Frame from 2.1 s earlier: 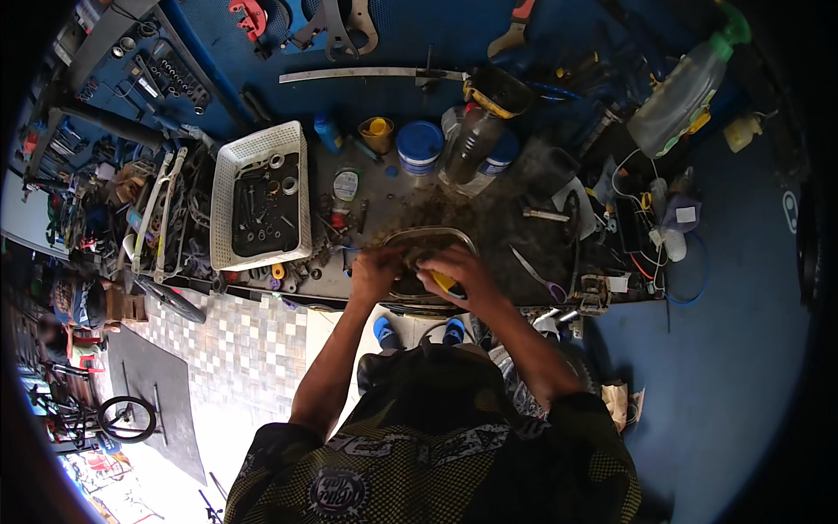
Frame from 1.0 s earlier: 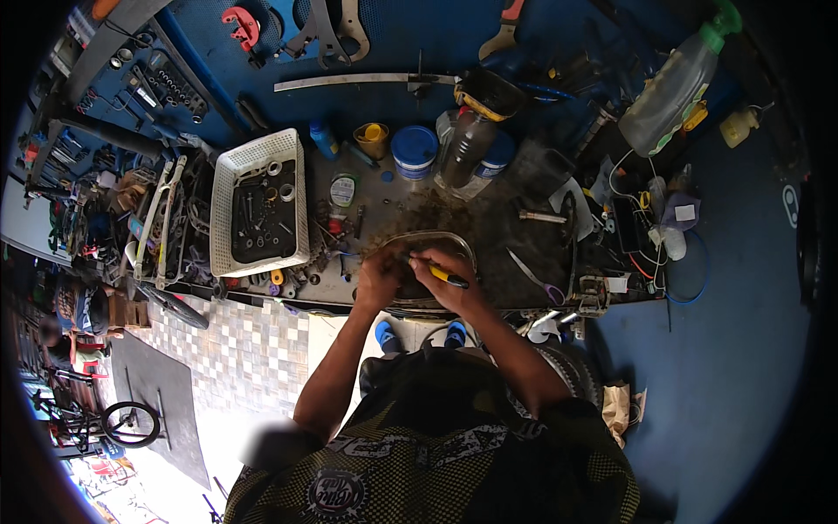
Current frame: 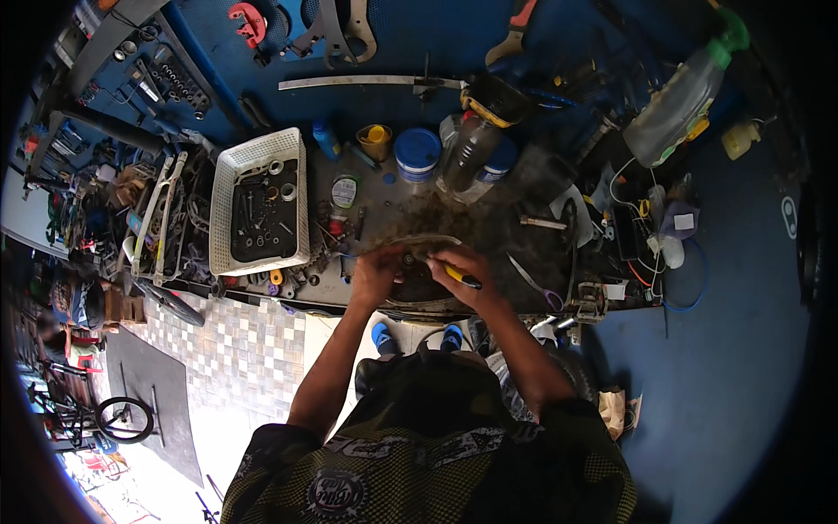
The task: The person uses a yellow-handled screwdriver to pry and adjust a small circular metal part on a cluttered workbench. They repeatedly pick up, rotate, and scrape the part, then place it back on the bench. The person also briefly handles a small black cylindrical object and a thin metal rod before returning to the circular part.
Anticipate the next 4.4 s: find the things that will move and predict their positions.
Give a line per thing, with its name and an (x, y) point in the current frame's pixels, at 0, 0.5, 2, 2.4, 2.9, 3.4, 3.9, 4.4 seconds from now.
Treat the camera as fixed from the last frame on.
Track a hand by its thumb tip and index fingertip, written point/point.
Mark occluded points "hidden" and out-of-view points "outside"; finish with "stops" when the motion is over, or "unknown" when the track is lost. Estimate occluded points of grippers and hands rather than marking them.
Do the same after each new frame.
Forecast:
yellow-handled brush: (453, 272) (456, 263) (439, 283) stops
small black toothed pulley wheel: (406, 259) (406, 260) (421, 237) (389, 235) (323, 378) (306, 459) (318, 465) (319, 468)
metal air blow gun with black hose: hidden hidden hidden hidden (534, 300) (475, 311) (327, 479) (324, 483)
left hand: (396, 260)/(400, 246) (398, 264)/(401, 245) (398, 250)/(396, 236) (398, 241)/(395, 233) (316, 379)/(319, 374) (303, 462)/(302, 457) (314, 469)/(313, 463) (315, 472)/(315, 466)
right hand: (431, 270)/(433, 261) (432, 256)/(432, 257) (517, 320)/(516, 308) (512, 363)/(525, 343) (526, 290)/(537, 290) (470, 335)/(484, 313) (333, 486)/(337, 475) (326, 488)/(332, 477)

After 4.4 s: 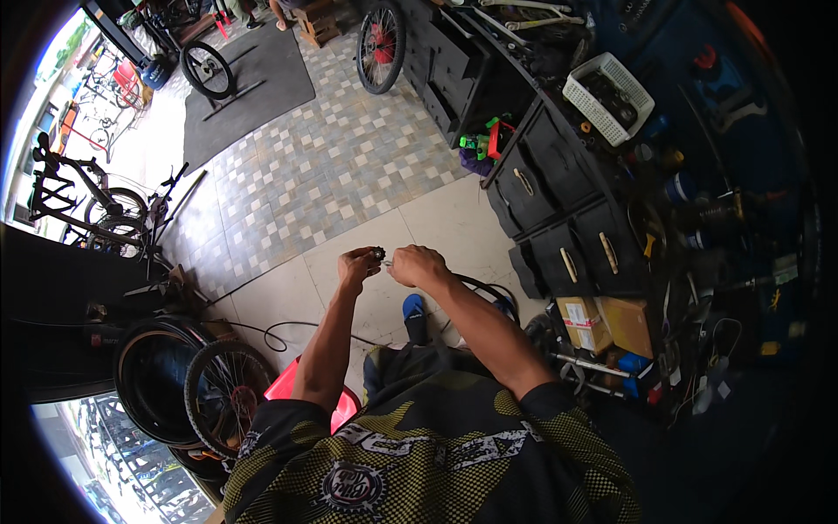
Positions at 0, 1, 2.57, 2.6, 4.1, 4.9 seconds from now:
small black toothed pulley wheel: (378, 254) (387, 247) (610, 107) (609, 109) hidden hidden
metal air blow gun with black hose: (390, 263) (405, 250) hidden hidden hidden hidden
left hand: (372, 252)/(376, 249) (384, 249)/(383, 240) (605, 118)/(606, 118) (605, 122)/(605, 122) (630, 208)/(632, 203) (628, 210)/(627, 208)
right hand: (389, 268)/(402, 268) (403, 262)/(416, 261) (573, 350)/(581, 349) (572, 351)/(583, 351) (606, 318)/(600, 328) (651, 230)/(654, 231)

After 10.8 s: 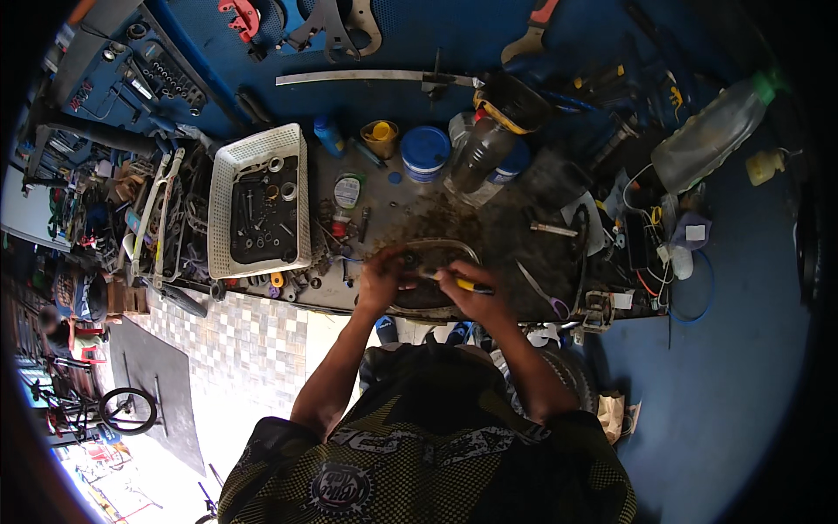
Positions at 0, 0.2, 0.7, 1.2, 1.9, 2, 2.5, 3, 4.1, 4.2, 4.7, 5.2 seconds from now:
yellow-handled brush: (462, 283) (460, 274) (453, 285) (447, 293) (447, 276) (450, 273) (455, 276) (449, 277) (453, 297) (461, 293) (460, 271) (461, 283)
right hand: (441, 280)/(445, 277) (440, 268)/(447, 268) (429, 283)/(436, 280) (433, 283)/(439, 278) (425, 264)/(431, 265) (428, 261)/(436, 263) (435, 263)/(442, 271) (430, 268)/(438, 274) (438, 300)/(445, 289) (445, 285)/(453, 285) (440, 254)/(445, 272) (443, 277)/(454, 277)

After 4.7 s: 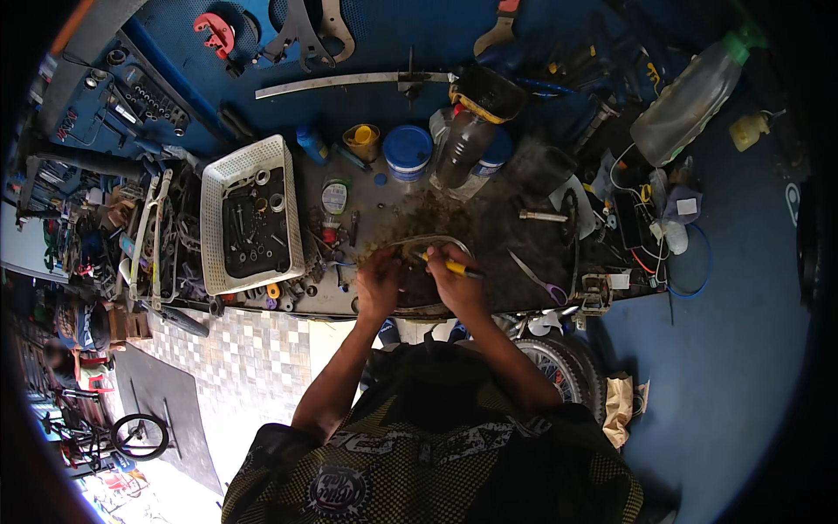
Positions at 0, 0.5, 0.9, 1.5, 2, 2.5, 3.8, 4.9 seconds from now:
yellow-handled brush: (453, 266) (455, 278) (470, 268) (451, 273) (453, 275) (453, 288) (460, 288) (453, 275)
left hand: (394, 263)/(393, 249) (395, 263)/(397, 251) (400, 269)/(401, 259) (394, 259)/(391, 249) (396, 257)/(392, 250) (386, 260)/(389, 258) (399, 270)/(404, 264) (404, 271)/(395, 256)
right hand: (431, 251)/(438, 268) (437, 274)/(448, 272) (451, 265)/(458, 262) (428, 260)/(439, 271) (433, 262)/(439, 270) (438, 288)/(441, 281) (447, 291)/(450, 283) (429, 264)/(434, 272)

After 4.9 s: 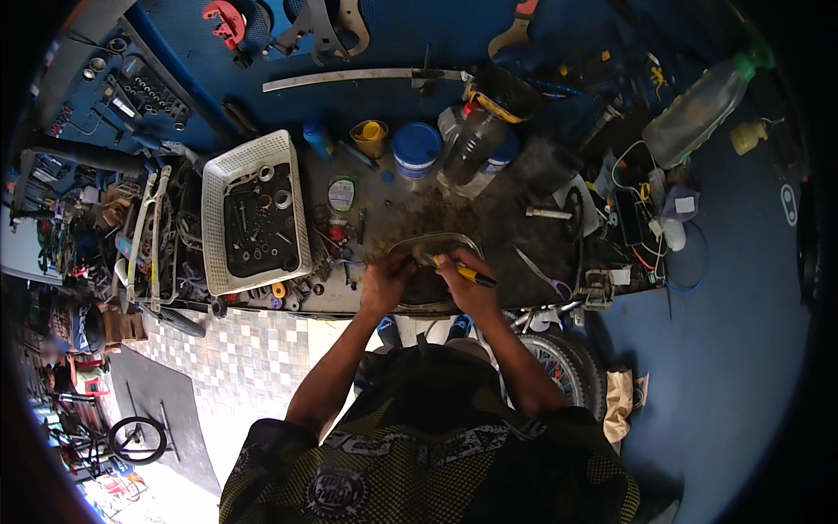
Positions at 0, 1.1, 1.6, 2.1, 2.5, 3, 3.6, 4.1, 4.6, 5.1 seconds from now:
yellow-handled brush: (463, 271) (457, 289) stops
small black toothed pulley wheel: (410, 262) (411, 263) (338, 380) (317, 453) (315, 465) (321, 467) (311, 470) (310, 479) (305, 482) (310, 477)
metal air blow gun with black hose: hidden hidden (532, 290) (370, 385) (335, 475) (323, 482) (315, 483) (321, 472) (326, 496) (318, 489)
left hand: (412, 269)/(402, 253) (410, 269)/(409, 259) (336, 386)/(333, 376) (316, 455)/(318, 453) (314, 466)/(317, 463) (320, 469)/(324, 466) (313, 471)/(313, 468) (311, 482)/(310, 477) (306, 486)/(303, 481) (310, 478)/(310, 475)
right hand: (439, 261)/(444, 269) (516, 355)/(527, 330) (515, 291)/(513, 292) (384, 404)/(387, 381) (339, 481)/(340, 469) (331, 488)/(334, 477) (321, 485)/(324, 477) (326, 478)/(330, 465) (331, 501)/(335, 489) (321, 492)/(327, 482)

